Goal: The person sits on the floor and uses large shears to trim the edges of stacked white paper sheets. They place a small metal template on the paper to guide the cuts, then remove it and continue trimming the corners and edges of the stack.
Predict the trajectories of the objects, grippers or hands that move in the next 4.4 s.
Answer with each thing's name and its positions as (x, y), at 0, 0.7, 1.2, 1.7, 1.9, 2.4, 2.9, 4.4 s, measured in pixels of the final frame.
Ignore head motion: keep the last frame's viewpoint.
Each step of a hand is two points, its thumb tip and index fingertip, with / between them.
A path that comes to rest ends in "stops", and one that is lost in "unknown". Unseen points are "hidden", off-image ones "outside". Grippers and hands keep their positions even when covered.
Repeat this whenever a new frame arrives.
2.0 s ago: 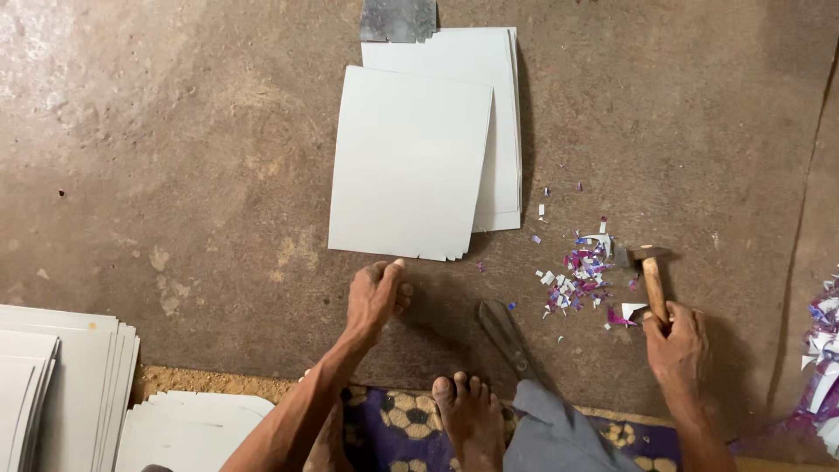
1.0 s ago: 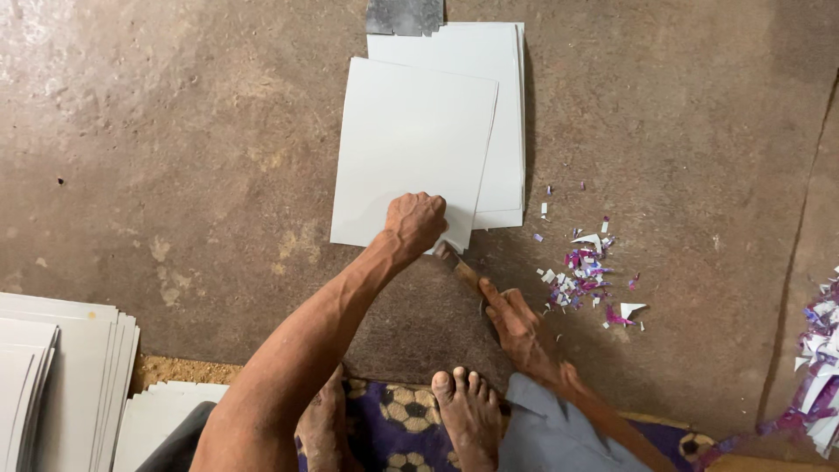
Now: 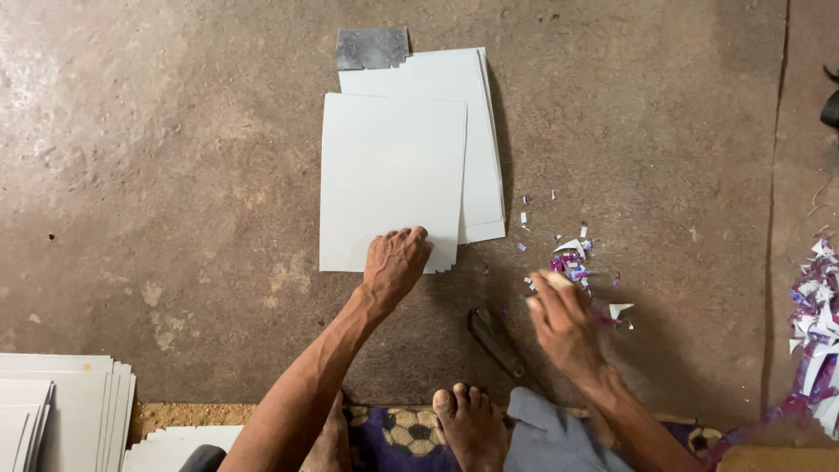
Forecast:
wooden-handled hammer: (561, 291) (559, 319) (559, 319) (559, 319) (559, 319) (559, 319) hidden hidden
small notched metal template: (371, 47) (371, 47) (385, 26) (261, 52) (236, 152) (235, 214) stops
floral sheet with white back: (392, 184) (391, 176) (393, 171) (392, 172) (393, 176) (395, 184) (448, 255) (423, 213)
left hand: (421, 242)/(414, 252) (388, 105)/(377, 87) (387, 51)/(382, 14) (263, 76)/(241, 55) (241, 181)/(218, 157) (388, 275)/(388, 232) (394, 277)/(407, 260) (376, 256)/(368, 261)
right hand: (530, 301)/(536, 278) (465, 263)/(475, 251) (451, 244)/(454, 256) (451, 244)/(454, 255) (451, 249)/(455, 259) (459, 257)/(457, 262) (492, 250)/(514, 209) (481, 243)/(489, 247)

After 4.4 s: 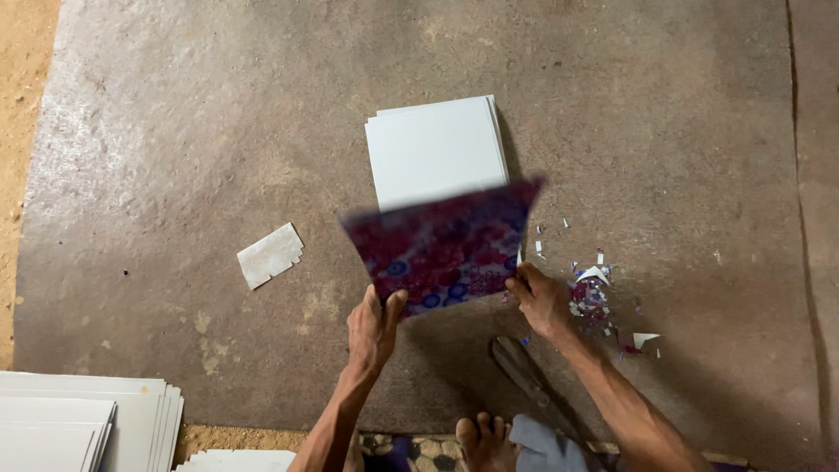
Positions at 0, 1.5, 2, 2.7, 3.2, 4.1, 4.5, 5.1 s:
small notched metal template: (270, 254) (270, 254) (289, 274) (333, 279) (490, 257) (492, 271) (492, 272) (479, 282)
floral sheet with white back: (443, 249) (430, 226) (431, 226) (431, 227) (429, 222) (428, 224) (428, 224) (431, 231)
left hand: (398, 292)/(391, 297) (358, 289)/(348, 270) (295, 299)/(275, 266) (309, 277)/(316, 273) (488, 288)/(482, 259) (480, 302)/(481, 277) (481, 300)/(482, 278) (476, 296)/(492, 296)
right hand: (503, 278)/(512, 281) (502, 294)/(511, 266) (502, 293)/(512, 265) (503, 294)/(513, 266) (505, 293)/(520, 259) (505, 295)/(515, 273) (514, 281)/(514, 274) (513, 289)/(514, 287)

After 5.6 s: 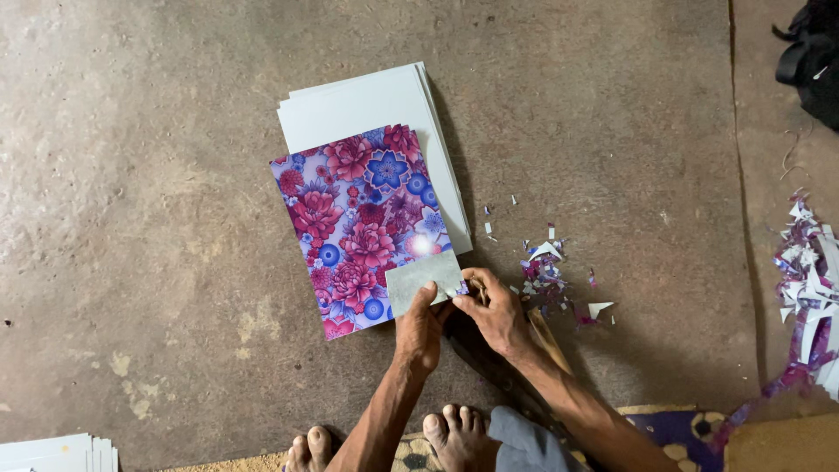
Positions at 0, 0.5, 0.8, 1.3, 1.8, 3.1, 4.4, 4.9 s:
wooden-handled hammer: (545, 338) (545, 338) (545, 338) (542, 337) (637, 322) (670, 337) stops
white V-shaped offcut: (545, 248) (545, 248) (545, 248) (545, 248) (545, 248) (545, 248) (546, 250) (747, 269)
right hand: (457, 300)/(464, 277) (459, 298)/(467, 274) (458, 300)/(463, 277) (540, 361)/(557, 334) (629, 351)/(648, 333) (701, 318)/(727, 305) (555, 261)/(561, 248) (744, 280)/(744, 282)

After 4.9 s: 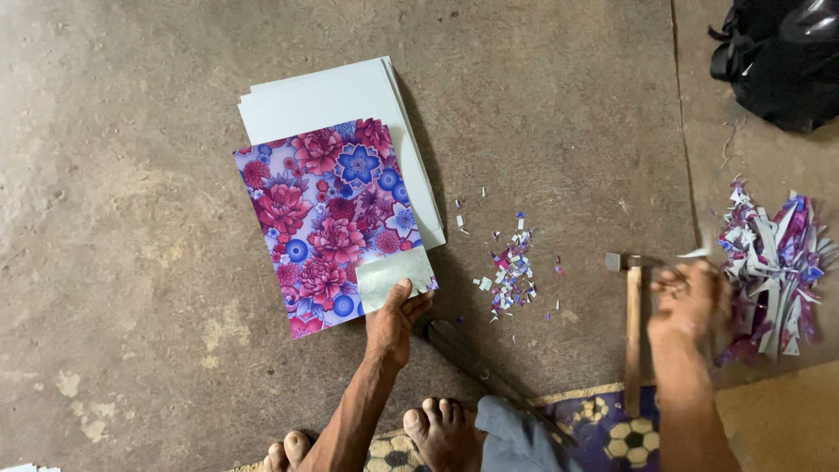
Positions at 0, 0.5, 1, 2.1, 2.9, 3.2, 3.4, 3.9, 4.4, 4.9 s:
small notched metal template: (395, 278) (395, 278) (394, 278) (393, 272) (397, 266) (396, 262) stops
floral sheet with white back: (333, 226) (334, 224) (334, 224) (331, 221) (330, 217) (327, 213) stops
large metal shears: (477, 364) (477, 364) (477, 364) (480, 328) (476, 323) (467, 319) stops
left hand: (404, 283)/(404, 275) (405, 284)/(403, 274) (403, 282)/(403, 275) (402, 275)/(405, 268) (406, 270)/(407, 261) (405, 264)/(408, 257) (403, 258)/(403, 250) stops
right hand: (697, 259)/(696, 261) (510, 278)/(515, 267) (615, 345)/(627, 335) (512, 378)/(519, 363) (409, 405)/(430, 397) (416, 402)/(433, 387) (490, 382)/(480, 365) (488, 395)/(484, 368) (478, 389)/(473, 378) (493, 396)/(491, 392)

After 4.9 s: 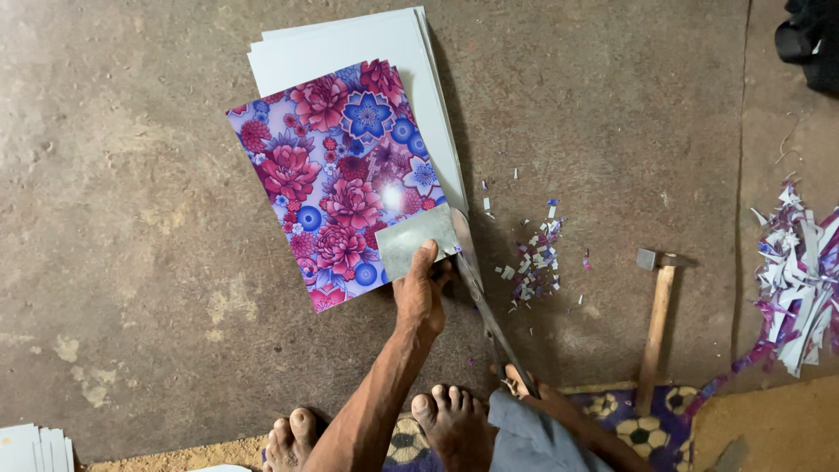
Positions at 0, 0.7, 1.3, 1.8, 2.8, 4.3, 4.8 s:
small notched metal template: (416, 241) (413, 241) (412, 242) (413, 239) (417, 217) (334, 239) (322, 237)
floral sheet with white back: (342, 182) (339, 179) (343, 181) (341, 181) (338, 165) (323, 163) (325, 161)
large metal shears: (484, 304) (478, 302) (473, 304) (472, 304) (447, 295) (451, 318) (477, 328)
left hand: (431, 242)/(429, 236) (427, 237)/(426, 232) (429, 240)/(418, 232) (394, 258)/(405, 264) (392, 238)/(404, 254) (355, 262)/(363, 262) (344, 279)/(357, 284)
right hand: (506, 386)/(503, 381) (493, 379)/(486, 364) (501, 388)/(491, 369) (499, 378)/(486, 355) (477, 379)/(468, 362) (523, 346)/(542, 340) (544, 374)/(560, 370)

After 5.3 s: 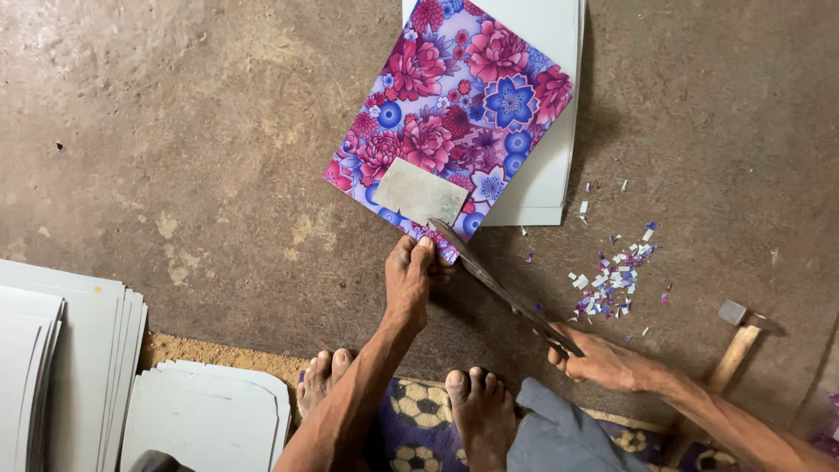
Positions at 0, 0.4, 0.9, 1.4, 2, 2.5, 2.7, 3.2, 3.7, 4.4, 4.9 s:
small notched metal template: (419, 194) (419, 194) (419, 194) (419, 194) (420, 191) (436, 196) (434, 193) (420, 185) (421, 179) stops
large metal shears: (502, 288) (500, 290) (501, 289) (498, 289) (502, 283) (502, 298) (511, 299) (513, 308) (499, 297) (481, 283) (480, 280)
left hand: (426, 238)/(434, 248) (426, 239)/(434, 249) (425, 239)/(433, 251) (425, 239)/(433, 249) (427, 236)/(435, 247) (452, 239)/(461, 246) (447, 238)/(453, 247) (414, 232)/(417, 244) (409, 229)/(412, 237) (408, 225)/(406, 234) (408, 223)/(403, 232)
right hand: (562, 366)/(546, 350) (571, 368)/(544, 323) (573, 367)/(544, 323) (571, 369)/(547, 316) (567, 359)/(548, 346) (556, 371)/(550, 359) (573, 398)/(567, 379) (573, 382)/(559, 365) (548, 371)/(530, 355) (542, 356)/(526, 344) (535, 352)/(531, 347)

